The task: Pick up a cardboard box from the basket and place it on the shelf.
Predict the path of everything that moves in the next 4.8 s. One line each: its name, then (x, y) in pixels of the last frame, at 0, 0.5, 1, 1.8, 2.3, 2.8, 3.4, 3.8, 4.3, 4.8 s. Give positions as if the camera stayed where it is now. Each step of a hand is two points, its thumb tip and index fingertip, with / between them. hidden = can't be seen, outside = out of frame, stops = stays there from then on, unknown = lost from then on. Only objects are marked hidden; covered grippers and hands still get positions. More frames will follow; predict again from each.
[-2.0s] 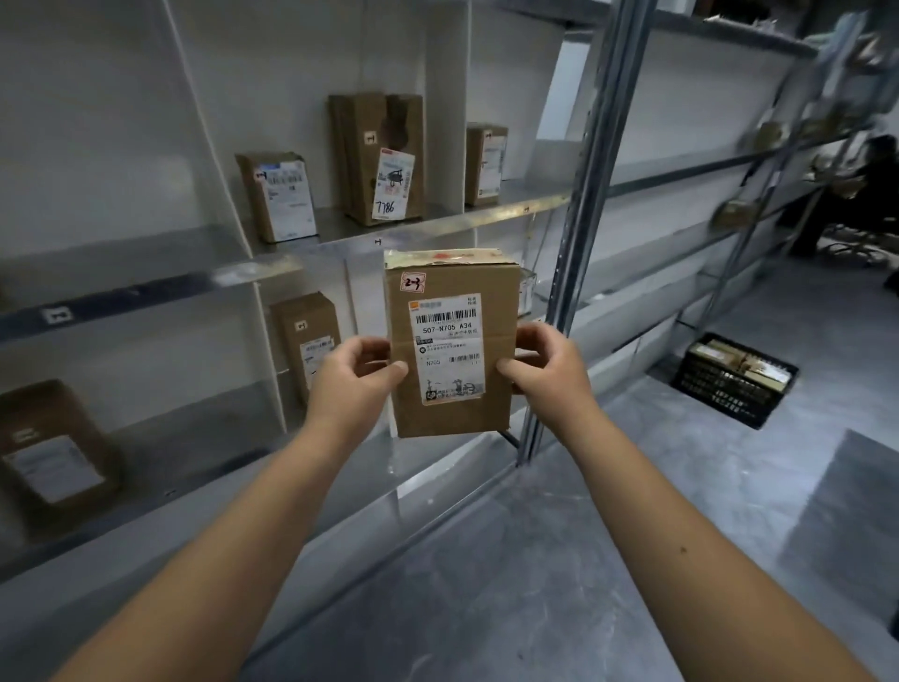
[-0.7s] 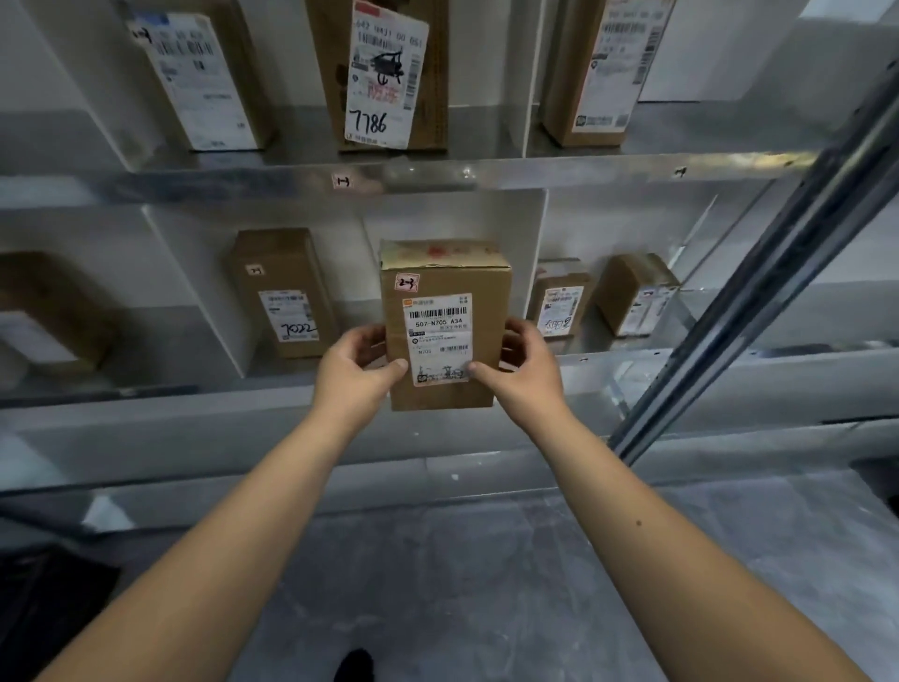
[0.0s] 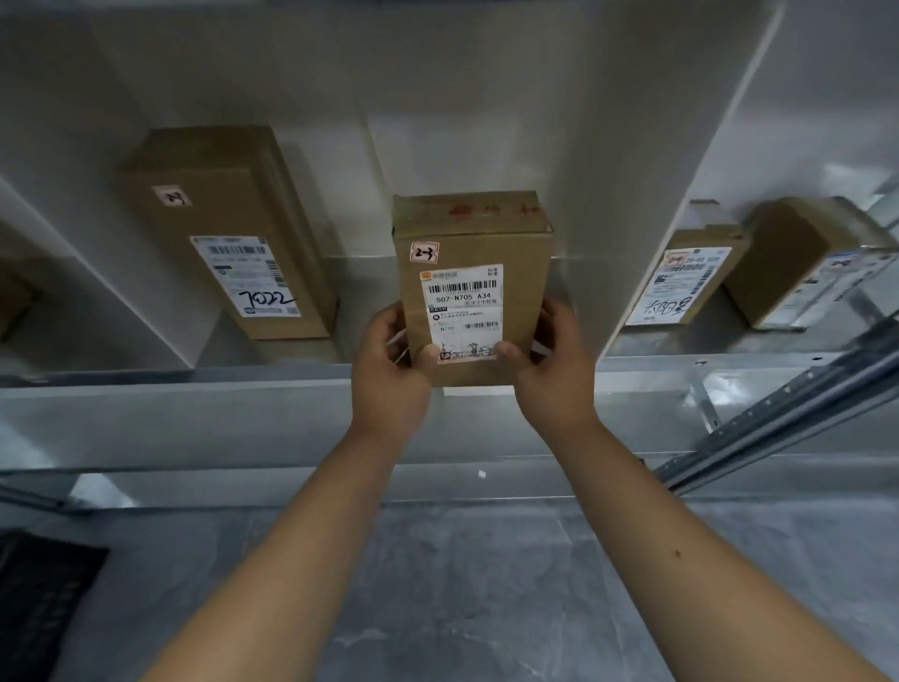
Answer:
cardboard box with red-printed top (sticker 2-3): (471, 288) (476, 258) (478, 246) (469, 260) (469, 260) (469, 260) hidden hidden hidden hidden
left hand: (430, 347)/(414, 309) (431, 308)/(422, 281) (437, 296)/(418, 270) (419, 468)/(411, 431) outside outside outside outside outside outside
right hand: (500, 342)/(530, 295) (495, 305)/(516, 276) (494, 294)/(518, 269) (499, 433)/(503, 418) outside outside outside outside outside outside

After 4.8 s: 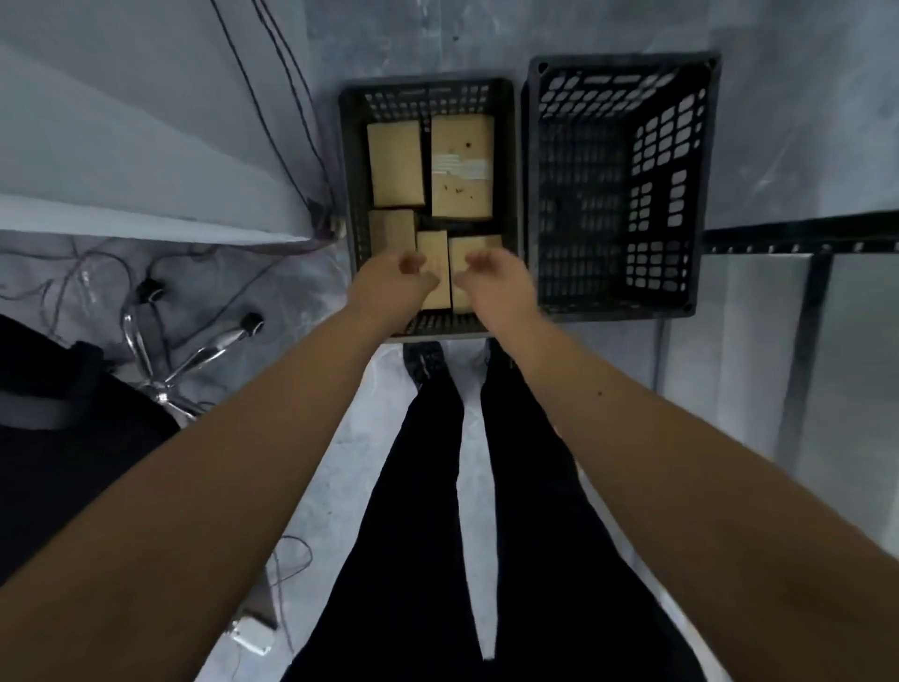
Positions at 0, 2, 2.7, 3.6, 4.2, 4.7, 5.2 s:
narrow cardboard box (sticker 2-2): (434, 267) (433, 267) (434, 262) (439, 221) (461, 117) hidden hidden
left hand: (438, 274)/(427, 263) (434, 284)/(430, 291) (440, 275)/(440, 286) (417, 231)/(420, 229) (386, 108)/(419, 89) unknown
right hand: (451, 273)/(462, 262) (437, 257)/(438, 232) (435, 249)/(438, 225) (464, 200)/(452, 205) (519, 89)/(491, 52) unknown

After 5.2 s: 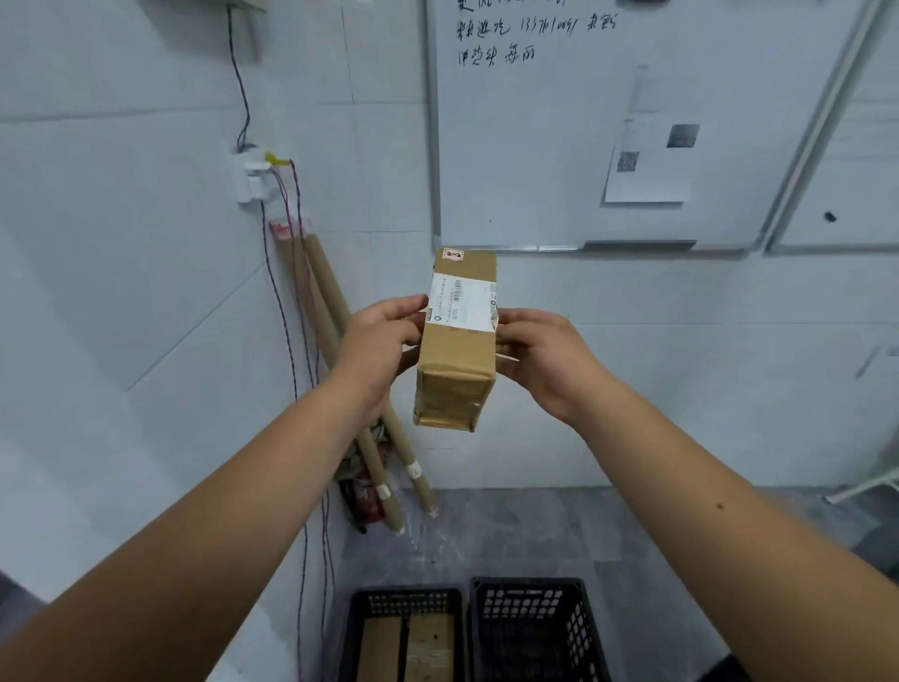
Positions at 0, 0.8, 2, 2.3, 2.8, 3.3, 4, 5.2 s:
narrow cardboard box (sticker 2-2): (458, 339) (506, 305) hidden hidden hidden hidden hidden hidden
left hand: (413, 341)/(430, 305) (465, 307)/(486, 241) unknown
right hand: (492, 338)/(478, 327) (562, 319)/(549, 282) unknown

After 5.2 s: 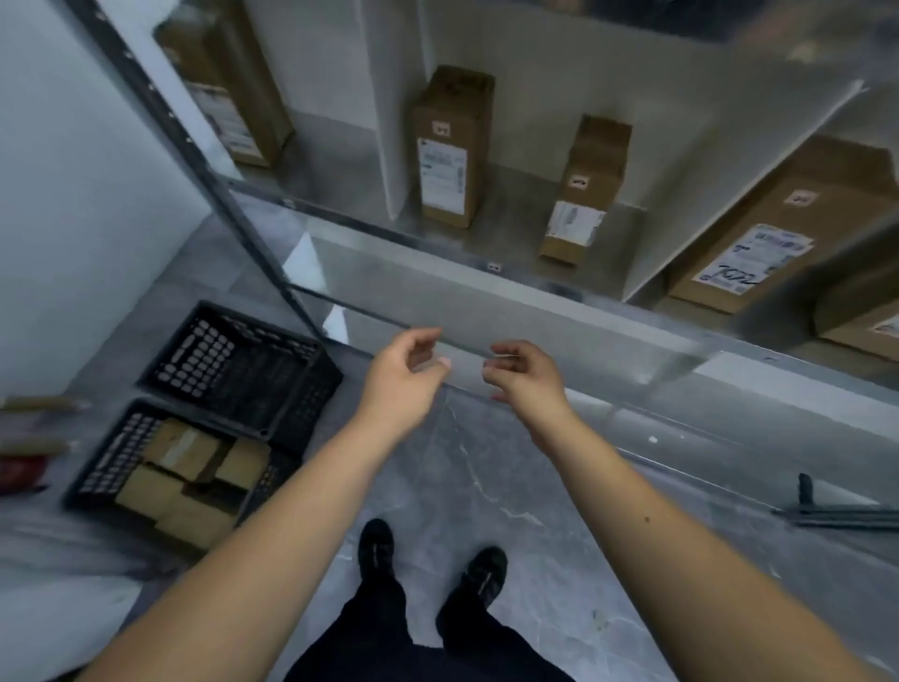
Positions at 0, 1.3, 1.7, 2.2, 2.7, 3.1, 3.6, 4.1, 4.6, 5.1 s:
cardboard box with blue tape (sticker 1-4): (243, 464) (243, 464) (243, 464) (243, 464) (243, 464) (239, 471) (238, 477) (174, 475) outside outside
left hand: (444, 363)/(440, 338) outside (58, 453)/(46, 459) (181, 472)/(178, 476) (236, 480)/(238, 486) (224, 477)/(227, 490) (221, 477)/(221, 496) (129, 512)/(164, 502) outside outside
right hand: (485, 374)/(489, 353) (36, 462)/(42, 440) (84, 453)/(93, 436) (191, 467)/(197, 454) (239, 468)/(241, 463) (230, 476)/(245, 459) (234, 476)/(245, 461) (179, 434)/(190, 448) outside outside

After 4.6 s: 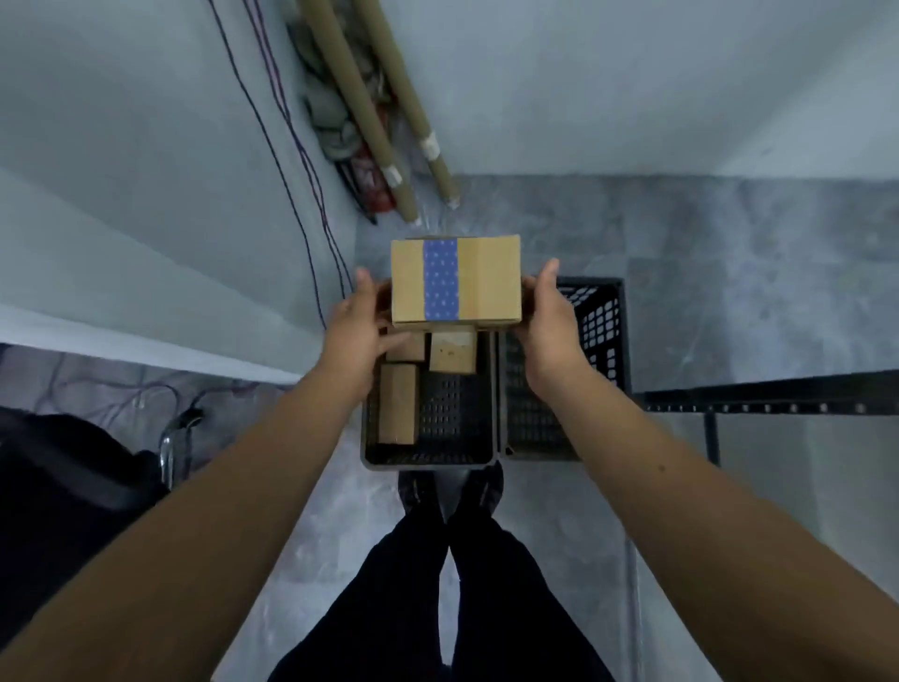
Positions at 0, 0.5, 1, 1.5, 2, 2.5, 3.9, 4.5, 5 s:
cardboard box with blue tape (sticker 1-4): (455, 283) outside hidden hidden hidden hidden hidden hidden hidden
left hand: (363, 268)/(396, 286) outside unknown
right hand: (547, 257)/(500, 281) outside unknown

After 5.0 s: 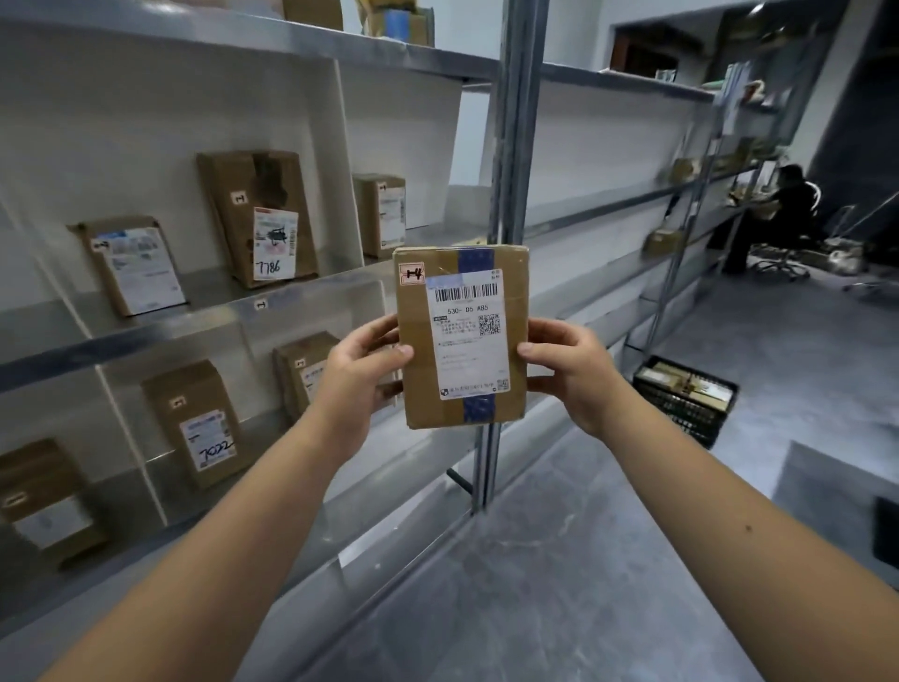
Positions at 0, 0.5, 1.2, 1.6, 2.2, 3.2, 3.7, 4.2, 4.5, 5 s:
cardboard box with blue tape (sticker 1-4): (462, 336) (493, 276) (455, 217) (426, 224) (405, 225) (397, 226) (397, 226) hidden hidden hidden
left hand: (410, 351)/(406, 321) (458, 267)/(457, 252) (458, 210)/(446, 198) (465, 217)/(442, 199) (437, 220)/(418, 203) (468, 259)/(458, 246) (409, 350)/(397, 341) (265, 668)/(246, 656) outside outside
right hand: (519, 344)/(508, 325) (531, 268)/(520, 260) (498, 212)/(496, 197) (481, 211)/(476, 196) (457, 213)/(454, 200) (473, 249)/(472, 237) (409, 347)/(401, 334) (263, 633)/(232, 635) outside outside

